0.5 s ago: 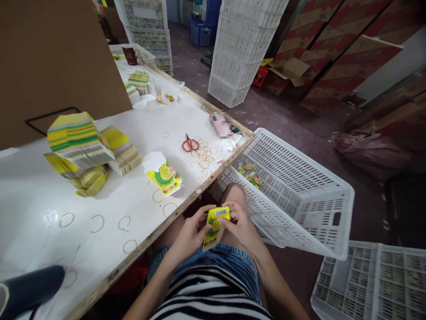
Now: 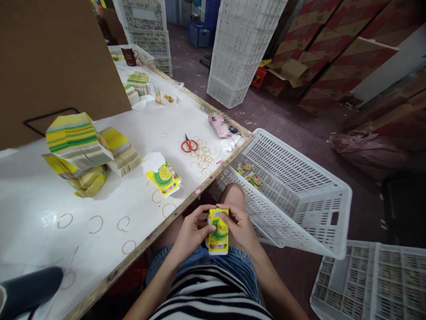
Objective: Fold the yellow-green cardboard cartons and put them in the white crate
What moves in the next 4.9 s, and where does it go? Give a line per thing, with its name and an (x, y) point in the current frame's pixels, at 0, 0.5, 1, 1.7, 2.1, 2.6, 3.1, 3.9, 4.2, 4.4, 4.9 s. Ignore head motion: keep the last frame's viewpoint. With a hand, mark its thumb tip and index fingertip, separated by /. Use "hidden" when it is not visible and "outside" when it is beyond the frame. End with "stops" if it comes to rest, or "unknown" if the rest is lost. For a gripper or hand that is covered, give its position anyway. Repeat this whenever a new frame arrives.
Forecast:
yellow-green cardboard carton: (218, 231) (270, 185) hidden hidden hidden hidden hidden hidden hidden hidden hidden
yellow-green cardboard carton: (163, 175) (162, 174) (219, 194) (206, 213) (209, 209) (215, 227) (218, 231) (220, 228) (271, 174) (273, 186) hidden
left hand: (220, 229)/(218, 210) (171, 193)/(169, 185) (209, 227)/(218, 220) (205, 226)/(211, 208) (207, 214)/(201, 199) (213, 228)/(212, 211) (216, 230)/(215, 208) (218, 229)/(214, 208) (181, 191)/(169, 174) (165, 186)/(165, 180) (164, 190)/(167, 190)
right hand: (220, 214)/(216, 208) (234, 203)/(231, 202) (224, 207)/(221, 207) (213, 221)/(212, 217) (214, 217)/(216, 219) (219, 223)/(216, 211) (228, 214)/(219, 208) (222, 215)/(220, 206) (260, 199)/(263, 193) (233, 205)/(230, 203) (219, 210)/(214, 210)

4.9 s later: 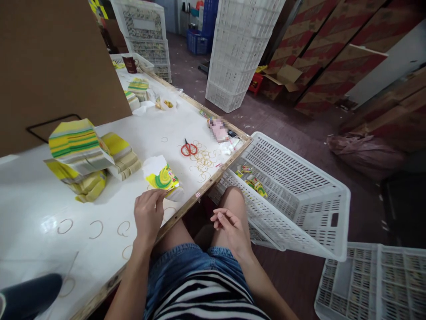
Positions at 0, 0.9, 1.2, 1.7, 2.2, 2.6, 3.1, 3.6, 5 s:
yellow-green cardboard carton: (160, 177) (213, 215) (213, 213) (222, 223) (212, 235) (210, 215) (214, 208) (218, 213) (219, 228)
left hand: (164, 194)/(167, 194) (209, 227)/(219, 209) (211, 230)/(216, 208) (211, 226)/(222, 215) (205, 245)/(227, 228) (211, 228)/(218, 219) (212, 217)/(201, 203) (215, 226)/(208, 198) (214, 224)/(215, 209)
right hand: (219, 213)/(214, 213) (221, 217)/(221, 215) (221, 220)/(219, 214) (209, 239)/(208, 225) (212, 258)/(204, 236) (218, 230)/(210, 221) (220, 217)/(222, 213) (218, 226)/(225, 199) (229, 217)/(221, 214)

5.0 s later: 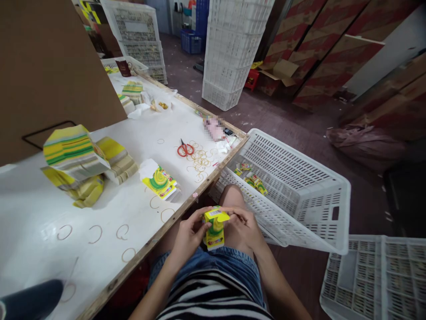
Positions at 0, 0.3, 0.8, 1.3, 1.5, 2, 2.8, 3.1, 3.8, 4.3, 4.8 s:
yellow-green cardboard carton: (215, 228) (216, 229) (219, 231) (263, 181) (272, 181) hidden hidden hidden hidden hidden hidden
yellow-green cardboard carton: (158, 180) (158, 180) (158, 180) (159, 180) (157, 179) (213, 197) (203, 214) (208, 213) (214, 234) (211, 231) (215, 233)
left hand: (211, 224)/(212, 209) (214, 225)/(215, 208) (216, 222)/(217, 206) (173, 196)/(166, 186) (165, 193)/(167, 190) (205, 225)/(210, 215) (201, 210)/(204, 205) (207, 218)/(196, 196) (212, 232)/(212, 210) (211, 228)/(212, 208) (216, 229)/(217, 209)
right hand: (225, 216)/(218, 214) (218, 221)/(219, 210) (225, 212)/(223, 208) (229, 203)/(228, 202) (223, 205)/(220, 204) (223, 208)/(220, 208) (211, 219)/(211, 223) (212, 219)/(217, 201) (223, 215)/(214, 212) (212, 221)/(214, 212) (220, 217)/(216, 214)

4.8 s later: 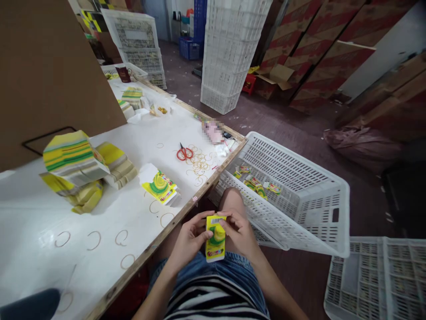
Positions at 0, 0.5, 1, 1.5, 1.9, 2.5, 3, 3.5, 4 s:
yellow-green cardboard carton: (216, 237) (269, 183) (275, 195) hidden hidden hidden hidden hidden hidden
yellow-green cardboard carton: (158, 184) (159, 181) (216, 197) (206, 221) (206, 221) (208, 217) (214, 216) (218, 225) (223, 241)
left hand: (217, 233)/(217, 213) (176, 197)/(175, 188) (214, 236)/(226, 231) (204, 230)/(214, 209) (207, 231)/(213, 212) (207, 219)/(206, 219) (211, 226)/(201, 203) (216, 229)/(209, 207) (219, 244)/(216, 223)
right hand: (220, 221)/(217, 217) (239, 207)/(240, 207) (220, 213)/(217, 210) (213, 222)/(212, 218) (214, 226)/(212, 219) (215, 221)/(217, 226) (218, 221)/(221, 201) (218, 227)/(220, 207) (227, 223)/(225, 229)

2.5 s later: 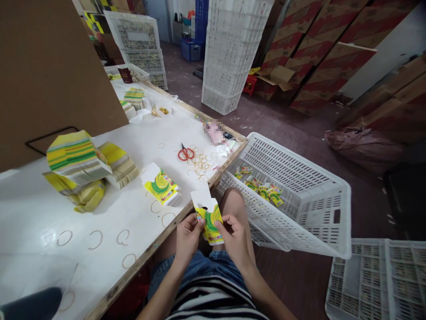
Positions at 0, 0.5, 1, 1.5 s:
yellow-green cardboard carton: (209, 217) (215, 216) (219, 225) (224, 241)
left hand: (208, 219)/(207, 219) (212, 226)/(201, 203) (217, 229)/(210, 208) (220, 244)/(217, 223)
right hand: (216, 221)/(218, 226) (219, 221)/(221, 201) (219, 227)/(221, 207) (228, 223)/(226, 229)

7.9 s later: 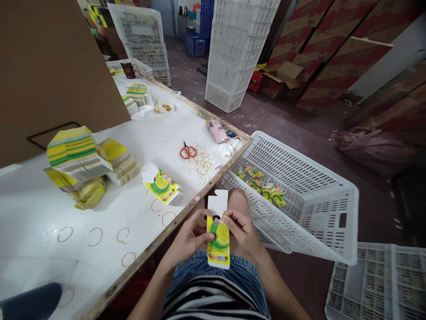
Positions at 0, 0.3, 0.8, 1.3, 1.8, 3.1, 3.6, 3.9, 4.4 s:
yellow-green cardboard carton: (218, 235) (217, 231) (216, 230) (230, 203) hidden hidden hidden hidden hidden
yellow-green cardboard carton: (160, 183) (160, 183) (160, 183) (160, 183) (161, 185) (212, 217) (217, 242) (216, 237) (214, 237)
left hand: (216, 236)/(214, 218) (216, 230)/(215, 204) (216, 226)/(217, 207) (198, 203)/(193, 189) (169, 199)/(173, 196) (210, 222)/(199, 202) (215, 245)/(212, 220) (215, 237)/(215, 216) (213, 237)/(215, 215)
right hand: (224, 218)/(221, 223) (226, 213)/(222, 202) (220, 219)/(219, 210) (246, 202)/(250, 196) (223, 207)/(218, 207) (218, 221)/(222, 210) (224, 223)/(219, 234) (234, 214)/(228, 206) (216, 228)/(216, 214)

